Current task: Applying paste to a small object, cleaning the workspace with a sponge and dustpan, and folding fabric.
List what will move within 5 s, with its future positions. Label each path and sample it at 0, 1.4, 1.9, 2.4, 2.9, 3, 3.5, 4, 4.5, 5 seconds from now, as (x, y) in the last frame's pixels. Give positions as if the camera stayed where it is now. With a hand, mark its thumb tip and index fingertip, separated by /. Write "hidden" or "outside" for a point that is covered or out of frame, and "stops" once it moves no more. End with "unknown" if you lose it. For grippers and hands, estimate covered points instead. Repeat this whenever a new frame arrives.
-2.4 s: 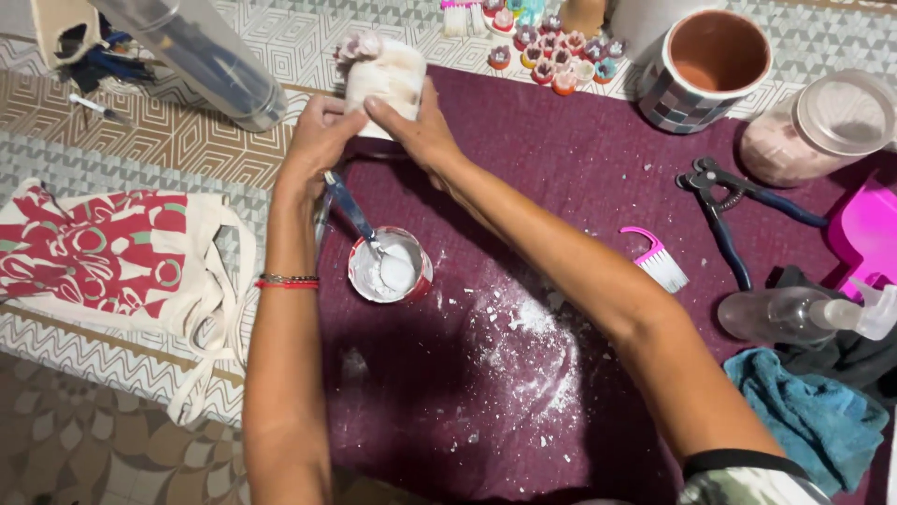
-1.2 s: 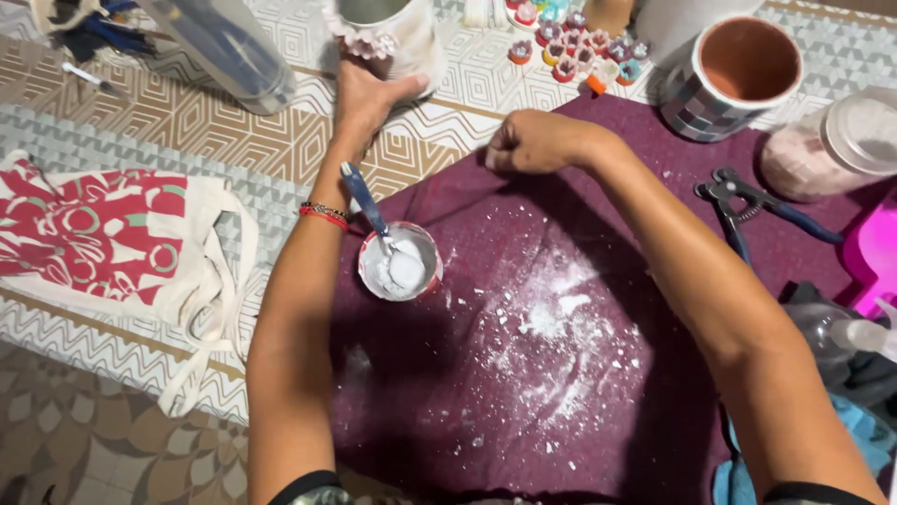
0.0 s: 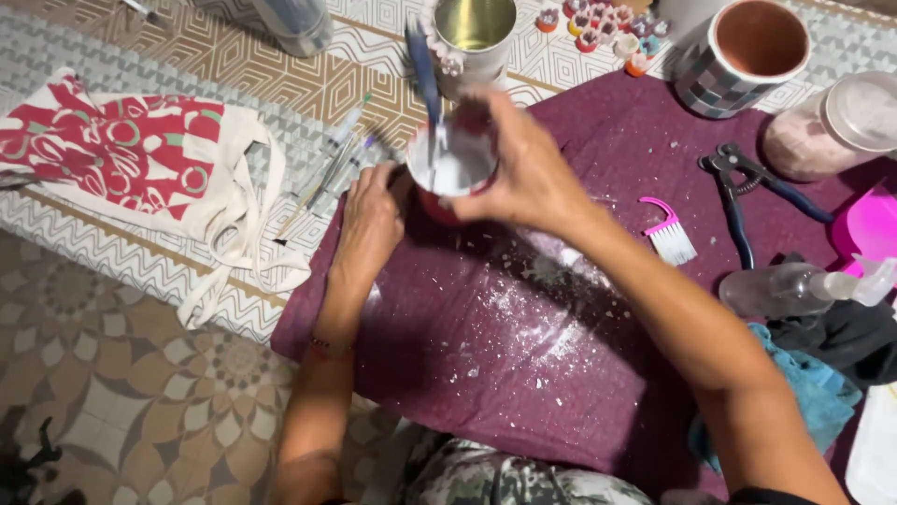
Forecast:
red cup of white paste with spoon: (453, 168) (442, 118) stops
maroon cloth: (547, 288) (611, 315) (590, 300) stops
mosaic tiled pot: (743, 56) (764, 51) (757, 52) (755, 52) (780, 43) (790, 42) (769, 62) stops
left hand: (390, 218)/(401, 174) (655, 56)/(674, 45) (642, 16)/(634, 32) (560, 68)/(578, 43) (618, 79)/(622, 63) (619, 71)/(621, 69) (600, 81)/(612, 83) (599, 82)/(604, 84) (576, 66)/(584, 74) (575, 24)/(579, 13)
right hand: (444, 213)/(459, 85) (728, 95)/(778, 44) (718, 90)/(760, 57) (709, 95)/(750, 70) (726, 86)/(769, 75) (735, 83)/(778, 70) (714, 65)/(723, 39) (663, 49)/(657, 35) (695, 59)/(686, 34) (677, 49)/(667, 57)

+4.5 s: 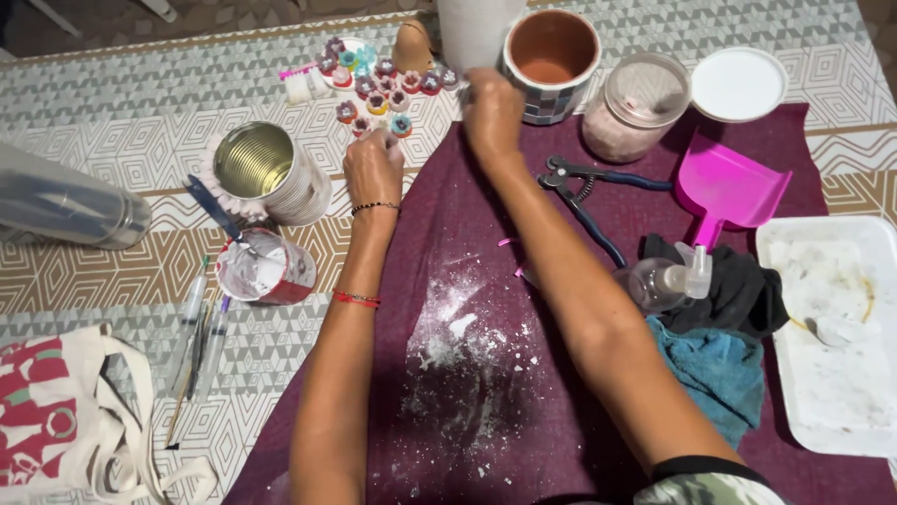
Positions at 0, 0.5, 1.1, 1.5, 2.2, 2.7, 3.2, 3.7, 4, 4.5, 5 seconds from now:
clear spray bottle: (662, 282) (662, 282) (662, 282) (662, 282) (662, 282) (676, 278) (406, 171) (329, 152) (345, 173) stops
clear plastic jar of powder: (635, 107) (635, 107) (635, 107) (635, 107) (635, 107) (635, 107) (635, 107) (635, 107) (618, 95) (531, 198) (479, 301)
round white lid: (737, 84) (737, 84) (737, 84) (737, 84) (737, 84) (737, 84) (737, 84) (724, 88) (637, 75) (535, 189) (480, 297)
left hand: (384, 146)/(395, 151) (356, 118)/(353, 109) (419, 135)/(427, 139) (451, 125)/(456, 119) (597, 362)/(628, 349) (679, 303)/(650, 236) (443, 182)/(378, 150) (362, 162)/(295, 152) (432, 207)/(347, 196) (470, 196)/(452, 147) (430, 291)/(446, 243)
right hand: (484, 97)/(464, 80) (473, 86)/(469, 95) (465, 83)/(465, 90) (486, 136)/(479, 132) (619, 346)/(631, 356) (832, 302)/(838, 274) (716, 286)/(722, 263) (614, 103)/(732, 104) (573, 117)/(647, 38) (509, 237)/(561, 128) (467, 338)/(444, 306)

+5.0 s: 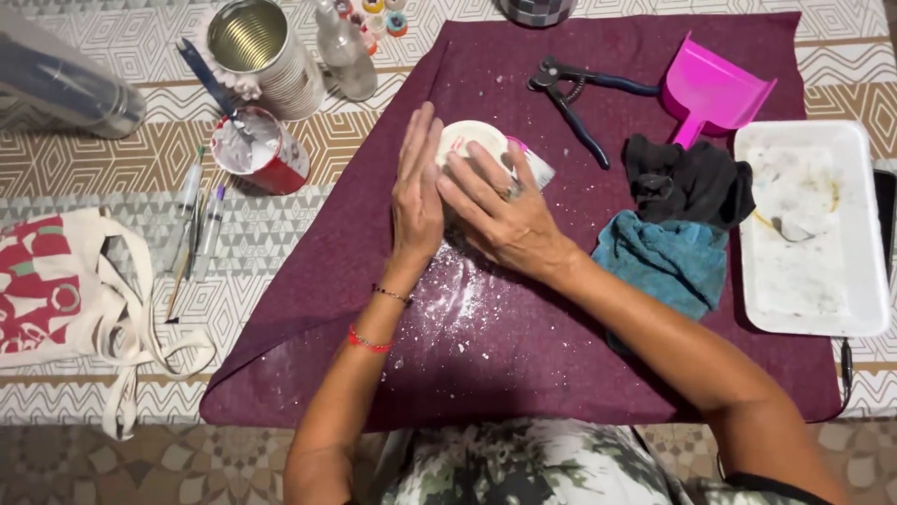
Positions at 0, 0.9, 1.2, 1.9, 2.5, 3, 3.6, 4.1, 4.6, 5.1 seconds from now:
maroon cloth: (540, 238) (540, 238) (540, 238) (540, 238) (540, 238) (540, 238) (525, 258) stops
clear plastic jar of powder: (471, 182) (472, 188) (471, 188) (456, 197) (464, 185) (549, 102) (634, 17) (625, 18) stops
round white lid: (471, 154) (470, 160) (469, 161) (459, 172) (468, 160) (562, 66) outside outside stops
blue-handled tile nippers: (575, 93) (575, 93) (575, 93) (575, 93) (575, 93) (575, 93) (575, 93) (565, 134) (539, 118) (323, 192)
left hand: (424, 162)/(441, 119) (466, 211)/(463, 176) (467, 221)/(460, 177) (424, 146)/(425, 116) (409, 140)/(400, 107) (578, 77)/(595, 47) (578, 98)/(578, 104) (502, 143)/(507, 123) (493, 265)/(476, 209) (439, 249)/(371, 186)
right hand: (458, 220)/(437, 181) (458, 227)/(450, 204) (450, 224)/(452, 197) (439, 242)/(431, 125) (468, 213)/(441, 111) unknown

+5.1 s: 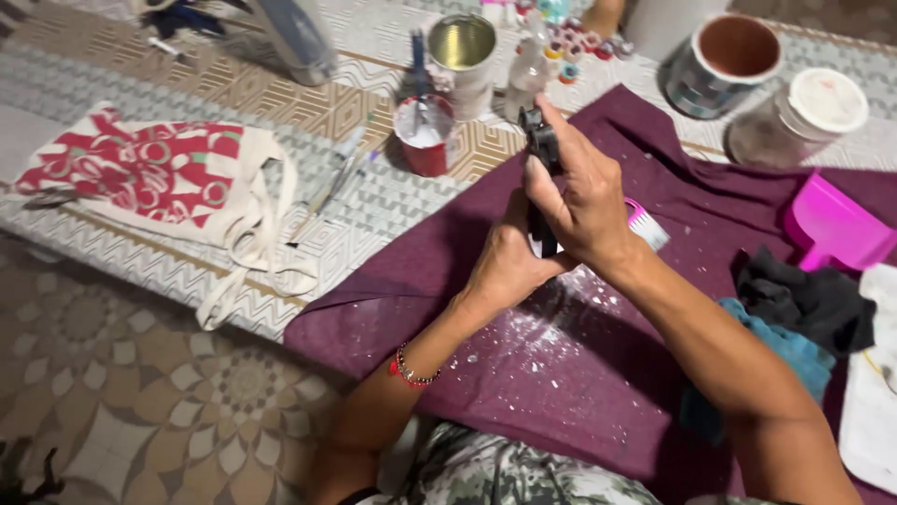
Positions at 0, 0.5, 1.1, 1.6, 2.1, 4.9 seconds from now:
blue-handled tile nippers: (541, 166) (404, 112) (345, 11) (329, 62) (310, 129) hidden
tall clear plastic tool container: (294, 35) (294, 35) (286, 32) (327, 114) (368, 164) (405, 102)
left hand: (579, 256)/(538, 183) (474, 174)/(420, 100) outside (326, 123)/(332, 142) (366, 203)/(376, 208) (369, 45)/(352, 83)
right hand: (531, 162)/(544, 105) (410, 97)/(405, 51) outside unknown

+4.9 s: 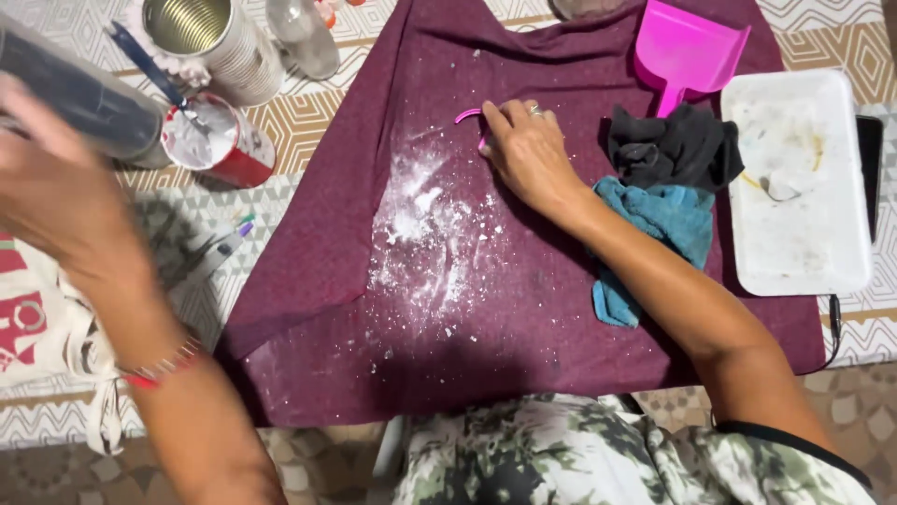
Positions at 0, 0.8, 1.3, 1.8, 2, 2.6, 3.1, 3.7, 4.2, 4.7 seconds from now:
maroon cloth: (519, 231) (519, 231) (519, 231) (519, 231) (519, 231) (511, 247) (509, 236) (500, 241) stops
small pink brush with curved handle: (484, 132) (878, 88) (820, 149) (762, 204) (762, 204) (762, 204) (762, 204) (762, 204) (604, 191) (598, 206)
teal blue rag: (653, 238) (657, 258) (559, 259) (509, 245) (509, 245) (509, 245) (509, 245) (533, 279) (501, 294) (482, 293)
black rag: (673, 147) (704, 153) (571, 163) (513, 159) (513, 159) (513, 159) (513, 159) (513, 180) (456, 223) (440, 221)
white rectangular tray: (795, 182) (795, 182) (795, 182) (785, 188) (783, 182) (847, 169) (855, 173) stops
pink dustpan: (688, 50) (688, 50) (688, 50) (688, 50) (688, 50) (688, 50) (688, 50) (716, 81) (679, 87) (679, 87)
left hand: (1, 87)/(30, 141) (691, 236)/(711, 126) (536, 199)/(565, 169) (608, 207)/(622, 193) (661, 243)/(675, 231) (738, 231)/(736, 237) (648, 331)/(634, 329) (492, 219)/(516, 209) (438, 254)/(439, 271) (425, 40)/(452, 25)
right hand: (484, 143)/(485, 105) (788, 110)/(804, 106) (711, 150)/(705, 148) (711, 233)/(734, 205) (725, 250)/(755, 214) (785, 225)/(794, 203) (703, 185)/(714, 162) (676, 128)/(670, 120) (594, 252)/(560, 220) (612, 224)/(561, 193)

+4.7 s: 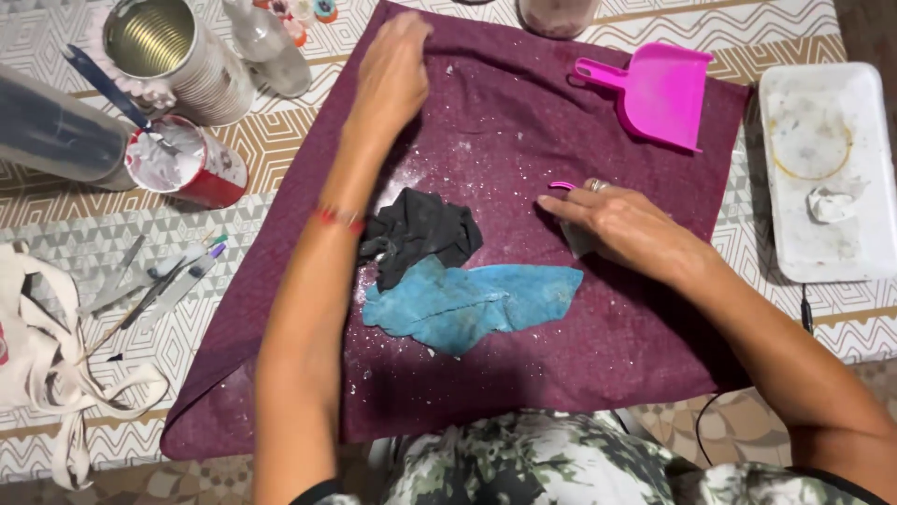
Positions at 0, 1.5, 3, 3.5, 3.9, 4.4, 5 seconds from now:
small pink brush with curved handle: (572, 213) (475, 144) hidden hidden (507, 135) stops
teal blue rag: (465, 303) (481, 300) (438, 149) (495, 110) (416, 162) (489, 210) (630, 84)
black rag: (421, 233) (427, 232) (403, 270) (378, 227) stops
left hand: (398, 54)/(425, 39) (422, 247)/(406, 229) (377, 100)/(371, 49) (436, 198)/(410, 152) (414, 153)/(370, 137) (486, 180)/(456, 133) (600, 183)/(610, 176)
right hand: (590, 229)/(539, 201) (496, 159)/(471, 133) (604, 70)/(424, 91) (517, 120)/(518, 79) (517, 156)/(533, 111) (479, 251)/(500, 166) (589, 137)/(640, 57)

